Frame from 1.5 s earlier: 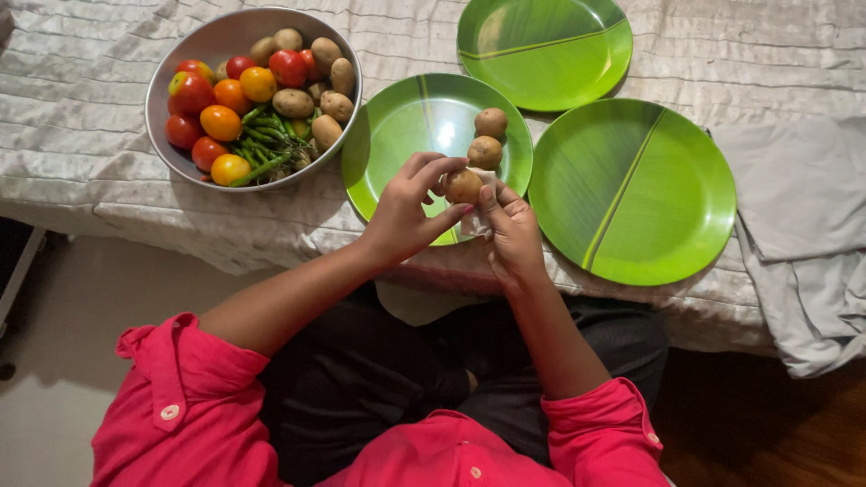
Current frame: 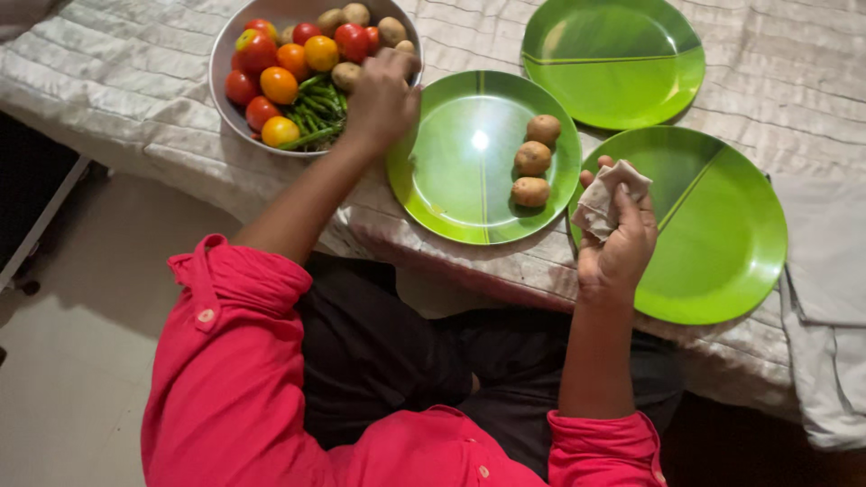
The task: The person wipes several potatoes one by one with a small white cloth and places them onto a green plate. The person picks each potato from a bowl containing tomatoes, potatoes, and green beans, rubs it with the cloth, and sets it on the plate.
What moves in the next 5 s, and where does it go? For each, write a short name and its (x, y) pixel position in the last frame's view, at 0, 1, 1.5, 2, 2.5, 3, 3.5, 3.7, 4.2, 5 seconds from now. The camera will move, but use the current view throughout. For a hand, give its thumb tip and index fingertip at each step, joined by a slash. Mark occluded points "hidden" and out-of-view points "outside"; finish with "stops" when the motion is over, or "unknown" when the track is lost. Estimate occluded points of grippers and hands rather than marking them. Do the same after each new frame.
oval light brown potato: (346, 77) (359, 49) (474, 200) (503, 204) (540, 211) (621, 191) (625, 191) (607, 189) (593, 192) (600, 201)
small white cloth: (609, 198) (547, 199) (535, 205) (519, 206) (547, 203) (646, 183) (652, 181) (639, 182) (624, 182) (611, 181)
left hand: (416, 87)/(414, 65) (386, 81)/(372, 47) (462, 193)/(473, 175) (496, 210)/(496, 188) (521, 210)/(519, 186) (524, 360)/(535, 268) (478, 336)/(505, 262) (478, 350)/(510, 276) (501, 393)/(534, 330) (401, 300)/(416, 243)
right hand: (624, 188)/(624, 166) (554, 193)/(552, 170) (535, 213)/(540, 184) (520, 222)/(517, 191) (531, 222)/(547, 181) (649, 196)/(639, 168) (657, 195)/(647, 167) (640, 192)/(634, 164) (622, 194)/(615, 167) (638, 197)/(604, 170)

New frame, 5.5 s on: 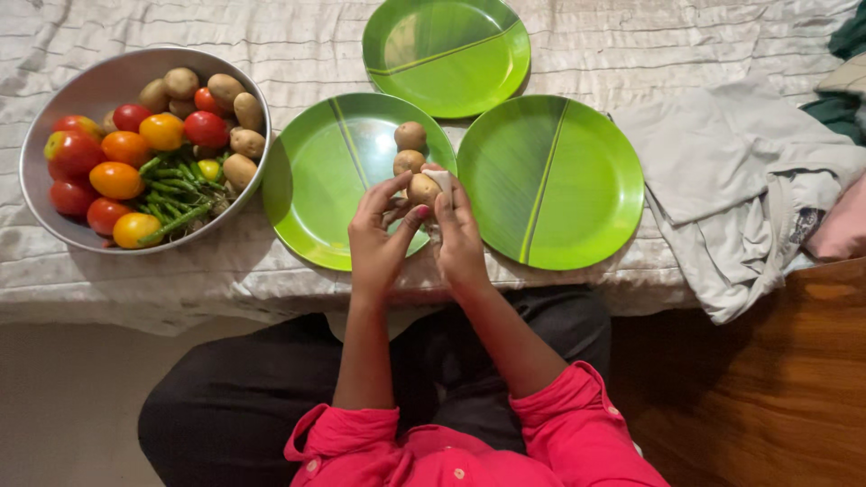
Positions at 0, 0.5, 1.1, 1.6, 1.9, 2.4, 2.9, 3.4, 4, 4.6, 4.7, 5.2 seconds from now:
oval light brown potato: (424, 192) (409, 192) (411, 206) (428, 217) (427, 218) (419, 215) (467, 223) (441, 204) (451, 202) (446, 201) (448, 202) (444, 193)
small white cloth: (440, 181) (418, 195) (422, 206) (435, 201) (442, 198) (428, 210) (482, 189) (447, 182) (471, 173) (453, 178) (454, 175) (453, 170)
left hand: (426, 209)/(407, 172) (406, 212)/(413, 182) (417, 228)/(413, 185) (426, 240)/(422, 192) (418, 241)/(419, 191) (424, 226)/(415, 205) (453, 243)/(457, 214) (442, 234)/(426, 195) (437, 226)/(438, 197) (431, 224)/(433, 204) (431, 222)/(432, 203) (434, 215)/(429, 184)
right hand: (446, 193)/(430, 168) (426, 212)/(418, 175) (427, 213)/(416, 191) (453, 200)/(424, 191) (461, 196)/(428, 190) (436, 216)/(420, 204) (506, 183)/(478, 197) (445, 200)/(440, 178) (478, 179)/(462, 170) (435, 203)/(438, 172) (426, 209)/(440, 174) (450, 193)/(444, 163)

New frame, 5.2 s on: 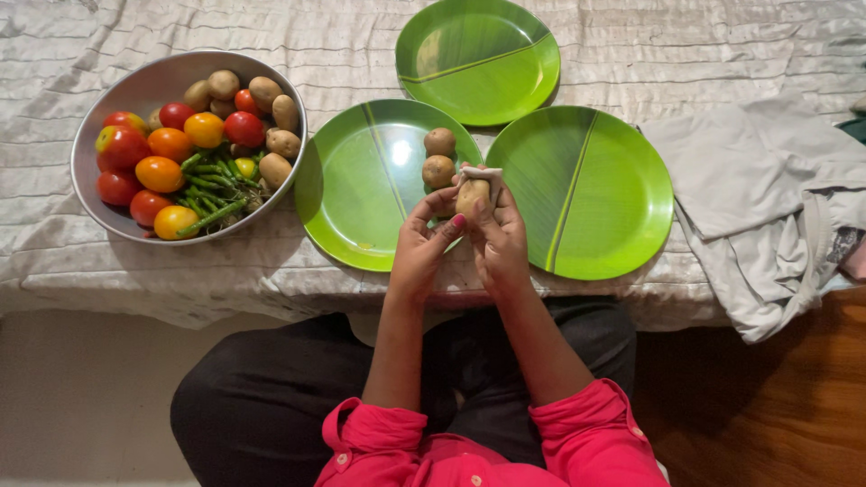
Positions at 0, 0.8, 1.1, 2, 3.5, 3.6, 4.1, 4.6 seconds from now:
oval light brown potato: (472, 199) (456, 200) (481, 201) (456, 203) (441, 221) (427, 224) (439, 223) (454, 204)
small white cloth: (483, 176) (471, 176) (488, 180) (474, 177) (452, 202) (433, 208) (442, 207) (479, 187)
left hand: (462, 220)/(457, 190) (463, 224)/(442, 197) (468, 231)/(462, 203) (474, 224)/(446, 184) (460, 230)/(438, 190) (438, 219)/(424, 186) (446, 227)/(435, 188) (472, 229)/(446, 179)
right hand: (479, 198)/(474, 169) (466, 202)/(474, 171) (466, 203)/(479, 171) (480, 195)/(474, 181) (452, 208)/(446, 187) (433, 227)/(427, 198) (450, 215)/(435, 193) (489, 183)/(461, 175)

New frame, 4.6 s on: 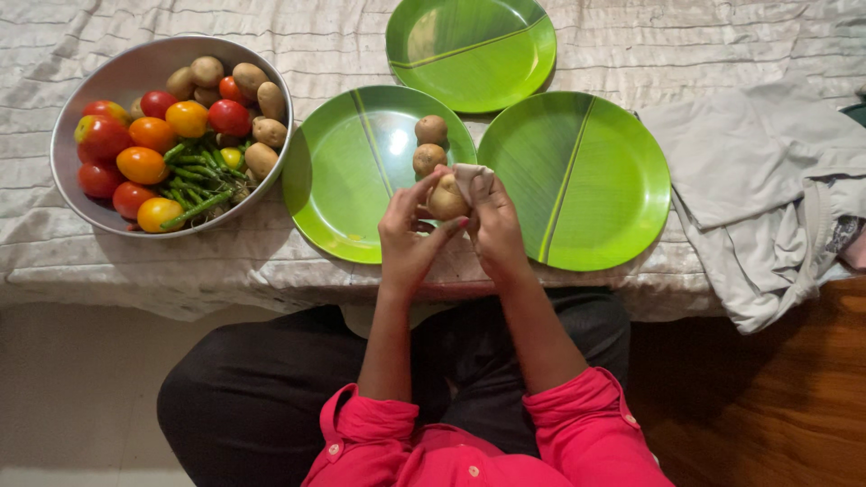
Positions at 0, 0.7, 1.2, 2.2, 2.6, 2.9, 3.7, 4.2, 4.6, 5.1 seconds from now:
oval light brown potato: (448, 198) (452, 201) (530, 165) (404, 235) (403, 223) (416, 235) (422, 223) (419, 218) (421, 213) (420, 221)
small white cloth: (474, 180) (474, 179) (459, 190) (428, 212) (431, 213) (419, 209) (421, 196) (426, 194) (443, 194) (417, 195)
left hand: (467, 223)/(439, 172) (463, 225)/(447, 173) (521, 194)/(534, 144) (414, 265)/(397, 207) (412, 255)/(393, 206) (409, 260)/(412, 214) (414, 242)/(399, 208) (409, 236)/(397, 205) (409, 239)/(401, 199) (407, 246)/(417, 220)
right hand: (484, 176)/(456, 168) (481, 177)/(455, 164) (514, 177)/(499, 154) (440, 218)/(413, 203) (431, 216)/(413, 201) (436, 215)/(413, 201) (439, 220)/(426, 197) (441, 219)/(431, 198) (448, 215)/(440, 197) (444, 214)/(426, 201)

